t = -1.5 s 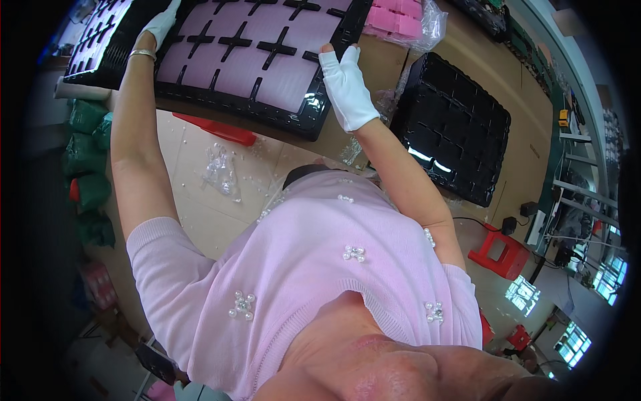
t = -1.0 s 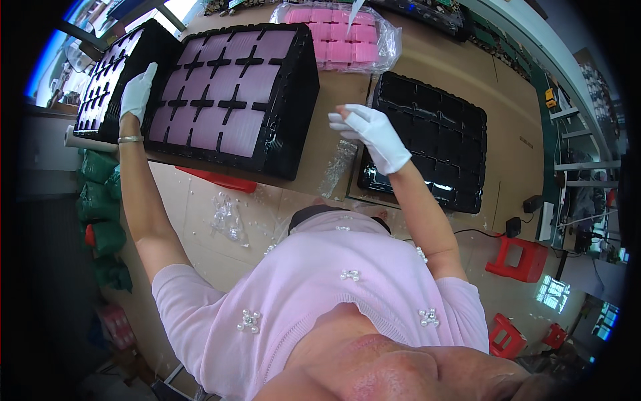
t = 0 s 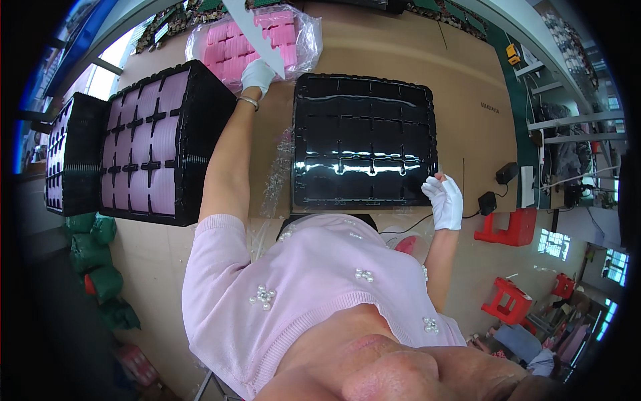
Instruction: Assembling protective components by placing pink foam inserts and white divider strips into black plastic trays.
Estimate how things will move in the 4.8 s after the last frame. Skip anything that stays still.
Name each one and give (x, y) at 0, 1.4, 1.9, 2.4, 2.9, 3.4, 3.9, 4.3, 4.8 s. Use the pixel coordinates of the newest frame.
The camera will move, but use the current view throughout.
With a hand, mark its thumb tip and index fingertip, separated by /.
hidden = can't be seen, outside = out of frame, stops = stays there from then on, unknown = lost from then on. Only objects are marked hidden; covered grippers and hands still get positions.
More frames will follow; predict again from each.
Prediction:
long white notched adhesive strip: (250, 30) (281, 23) (255, 32) (231, 56) (240, 57) (252, 55) (262, 46) (278, 24) (276, 12)
left hand: (277, 63)/(266, 57) (283, 75)/(281, 78) (255, 60)/(256, 58) (220, 74)/(217, 68) (226, 75)/(224, 70) (224, 78)/(223, 71) (233, 74)/(235, 67) (235, 73)/(233, 65) (228, 75)/(227, 70)
right hand: (443, 175)/(437, 173) (323, 102)/(324, 97) (333, 98)/(339, 95) (317, 89)/(319, 89) (317, 91)/(317, 91) (318, 92)/(321, 91) stops

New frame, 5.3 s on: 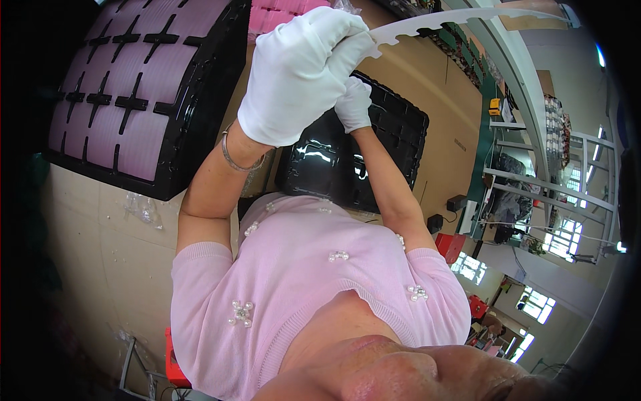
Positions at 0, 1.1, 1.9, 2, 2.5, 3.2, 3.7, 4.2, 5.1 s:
long white notched adhesive strip: (426, 21) (466, 48) (469, 52) (477, 56) outside outside outside (398, 5) (409, 39)
small white adhesive tab: hidden hidden (440, 117) (445, 124) (438, 133) (410, 125) stops
left hand: (372, 39)/(372, 35) (435, 105)/(427, 103) (441, 115)/(434, 110) (454, 113)/(447, 108) (375, 40)/(370, 38) (387, 46)/(382, 43) (388, 57)/(384, 51) (386, 62)/(386, 53) (400, 67)/(397, 62)
right hand: (335, 86)/(338, 87) (418, 236)/(417, 234) (442, 124)/(449, 124) (445, 126)/(454, 133) (442, 135)/(443, 133) (414, 126)/(414, 125) stops

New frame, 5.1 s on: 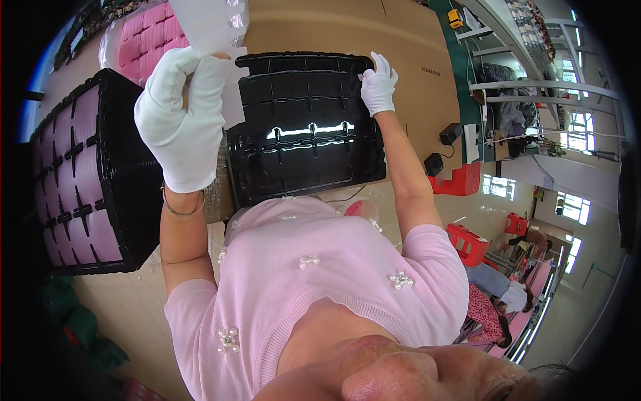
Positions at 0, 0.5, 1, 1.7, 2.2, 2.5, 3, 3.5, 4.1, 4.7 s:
long white notched adhesive strip: (205, 22) (189, 3) (213, 78) (225, 0) (208, 39) (183, 147) (189, 144) (191, 142) hidden hidden
small white adhesive tab: (361, 77) (404, 159) hidden hidden hidden hidden hidden hidden hidden hidden
small white adhesive tab: hidden hidden hidden (262, 89) (279, 144) (260, 168) stops
left hand: (218, 57)/(211, 55) (220, 47)/(218, 47) (271, 47)/(260, 53) (247, 82)/(244, 81) (223, 69)/(226, 76) (162, 82)/(172, 83) (173, 83)/(181, 79) (171, 86)/(180, 80) (183, 80)/(191, 74) (185, 93)/(189, 86)
right hand: (362, 76)/(365, 75) (408, 161)/(406, 161) (410, 233)/(413, 233) (276, 95)/(277, 83) (286, 147)/(301, 158) (269, 165)/(269, 159) (263, 168)/(264, 164) stops

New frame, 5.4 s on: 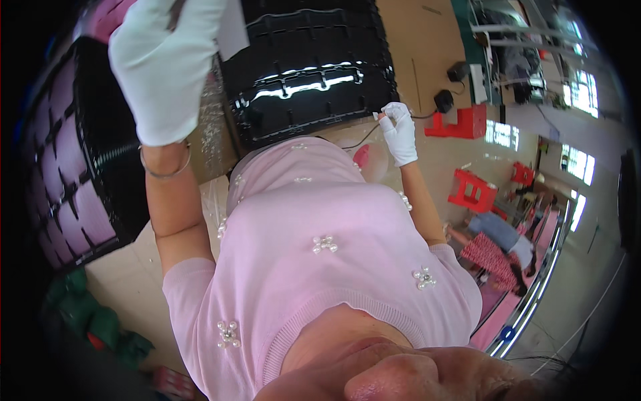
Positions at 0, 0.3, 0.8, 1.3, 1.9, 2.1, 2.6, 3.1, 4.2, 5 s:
long white notched adhesive strip: (232, 25) outside hidden hidden hidden hidden outside outside outside outside
small white adhesive tab: (377, 115) (415, 161) hidden hidden hidden hidden hidden hidden hidden hidden
small white adhesive tab: hidden hidden hidden outside (398, 52) (400, 83) (381, 87) (379, 86) (379, 86) (409, 133)
left hand: outside outside outside outside/(322, 2) outside outside outside (216, 2)/outside outside outside
right hand: (380, 118)/(382, 115) (419, 166)/(422, 164) (408, 78)/(406, 74) outside (407, 60)/(414, 59) (407, 83)/(409, 80) (388, 84)/(390, 85) (384, 83)/(388, 81) (384, 83)/(387, 82) (414, 134)/(416, 135)

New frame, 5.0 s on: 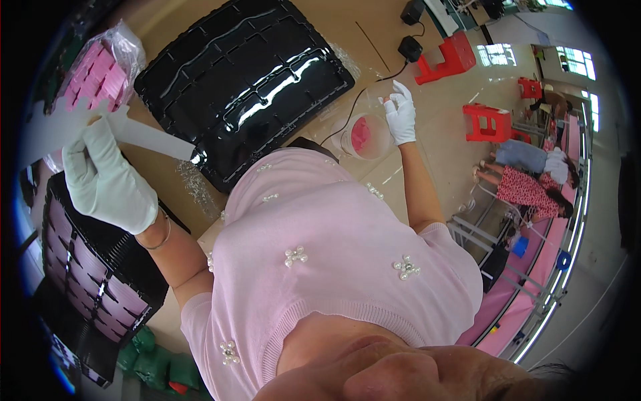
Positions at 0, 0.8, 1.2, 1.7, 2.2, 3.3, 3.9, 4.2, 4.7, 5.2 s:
pink slotted foam sheet: (93, 80) (93, 80) (93, 80) (91, 96) (72, 114) (137, 28) (238, 73) (252, 82) (245, 72) (244, 72)
left hand: (95, 121)/(95, 116) (80, 146)/(79, 146) (147, 168)/(149, 160) (176, 183)/(175, 179) (115, 80)/(109, 82) (104, 81)/(108, 76) (183, 112)/(187, 118) (196, 119)/(201, 125) (168, 99)/(154, 108) (168, 75)/(148, 94)
right hand: (387, 99)/(390, 100) (361, 45)/(363, 43) (132, 45)/(132, 45) (134, 53)/(131, 51) (117, 63)/(120, 64) outside (291, 32)/(291, 33) (302, 36)/(305, 9) (287, 21)/(285, 21) (278, 12)/(281, 12)

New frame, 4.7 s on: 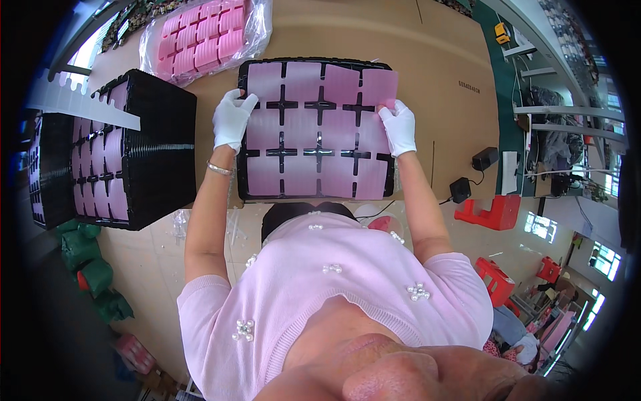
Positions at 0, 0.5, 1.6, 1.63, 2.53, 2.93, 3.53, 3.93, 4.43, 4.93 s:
left hand: (255, 100)/(241, 94) (268, 79)/(245, 80) (259, 76)/(254, 69) (259, 76)/(253, 70) (263, 73)/(254, 70) (263, 74)/(254, 71) (264, 73)/(255, 69) (265, 72)/(256, 67) (241, 77)/(249, 75) (254, 168)/(258, 107)
right hand: (379, 108)/(378, 106) (379, 94)/(381, 95) (379, 92)/(385, 91) (378, 91)/(385, 90) (378, 88)/(384, 89) (377, 88)/(383, 90) (379, 89)/(384, 90) (383, 89)/(388, 87) (384, 93)/(373, 81) (383, 165)/(387, 120)

